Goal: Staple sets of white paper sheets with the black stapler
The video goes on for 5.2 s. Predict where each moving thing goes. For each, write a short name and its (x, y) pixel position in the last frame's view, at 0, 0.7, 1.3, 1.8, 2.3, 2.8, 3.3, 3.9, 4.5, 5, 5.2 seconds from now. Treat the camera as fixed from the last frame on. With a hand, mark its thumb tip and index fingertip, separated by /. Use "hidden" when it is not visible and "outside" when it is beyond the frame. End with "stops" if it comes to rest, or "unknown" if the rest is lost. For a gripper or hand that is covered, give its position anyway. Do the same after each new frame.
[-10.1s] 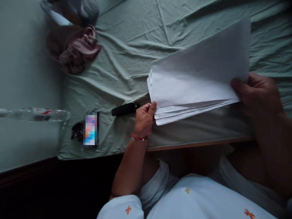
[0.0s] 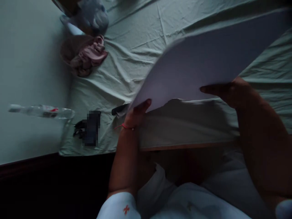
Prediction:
stack of white paper sheets: (201, 66) (193, 77) (179, 68) (186, 81) (182, 77) (181, 76) (182, 77) (182, 77) (185, 72) (174, 63) (175, 73)
black stapler: (120, 110) (120, 110) (120, 110) (128, 109) (132, 109) (134, 110) (136, 111) (138, 111) (128, 110) (117, 113) (117, 113)
left hand: (148, 99)/(147, 98) (146, 99)/(142, 97) (145, 92)/(144, 90) (114, 101)/(122, 99) (125, 103)/(130, 104) (131, 103)/(135, 105) (132, 98)/(135, 95) (142, 100)/(141, 94) (134, 102)/(130, 96) (133, 101)/(136, 97) (140, 97)/(141, 102)

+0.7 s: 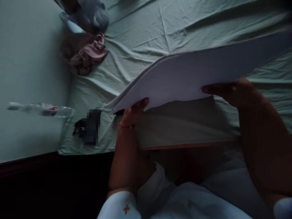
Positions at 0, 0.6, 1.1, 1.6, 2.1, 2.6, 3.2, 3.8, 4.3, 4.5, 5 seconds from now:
stack of white paper sheets: (194, 76) (180, 67) (187, 80) (183, 76) (182, 75) (183, 77) (183, 77) (186, 71) (175, 62) (177, 72) (193, 70)
black stapler: (120, 113) (120, 113) (128, 108) (133, 108) (134, 109) (137, 110) (138, 110) (128, 109) (117, 112) stops
left hand: (147, 98)/(143, 96) (146, 91)/(145, 89) (115, 99)/(123, 98) (126, 102)/(131, 103) (131, 102)/(136, 104) (133, 97)/(135, 94) (143, 99)/(142, 93) (135, 101)/(130, 95) (134, 99)/(137, 96) (141, 96)/(142, 101) (148, 92)/(148, 102)

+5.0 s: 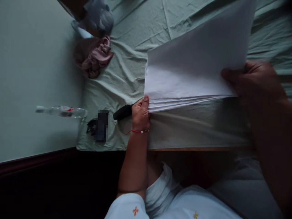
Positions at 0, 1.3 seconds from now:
right hand: (221, 74)/(221, 74) (223, 70)/(227, 75)

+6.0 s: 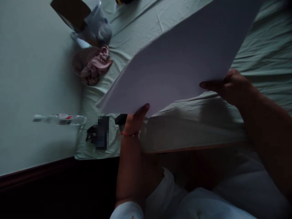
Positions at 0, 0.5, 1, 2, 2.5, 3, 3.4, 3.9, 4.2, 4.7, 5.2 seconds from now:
stack of white paper sheets: (180, 66) (174, 68) (189, 69) (181, 64) (183, 66) (175, 76) (186, 79) (185, 77) (184, 75) (183, 76) (180, 77)
black stapler: (122, 119) (122, 119) (122, 119) (122, 119) (122, 119) (122, 119) (122, 119) (129, 115) (137, 115) stops
left hand: (146, 105)/(145, 101) (145, 100)/(142, 95) unknown
right hand: (200, 86)/(204, 83) (199, 84)/(202, 84) (200, 87)/(205, 79) (208, 77)/(210, 77) (206, 81)/(210, 79) (210, 79)/(207, 76) (212, 79)/(209, 77) unknown

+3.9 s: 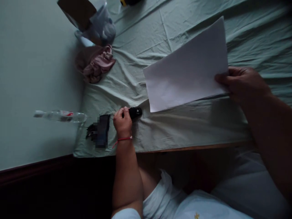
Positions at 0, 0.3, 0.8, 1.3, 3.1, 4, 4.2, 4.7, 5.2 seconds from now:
stack of white paper sheets: (188, 78) (187, 76) (186, 77) (183, 77) hidden (192, 67) (195, 64) (194, 60) (200, 56)
black stapler: (131, 114) (139, 114) (141, 114) (141, 115) (125, 117) (121, 118) stops
left hand: (125, 108)/(129, 111) (134, 107)/(135, 110) (139, 107)/(137, 111) (134, 103)/(138, 99) (126, 108)/(126, 105) (148, 95)/(150, 101) (154, 94)/(154, 98) (152, 91)/(150, 101) (151, 90)/(151, 100)

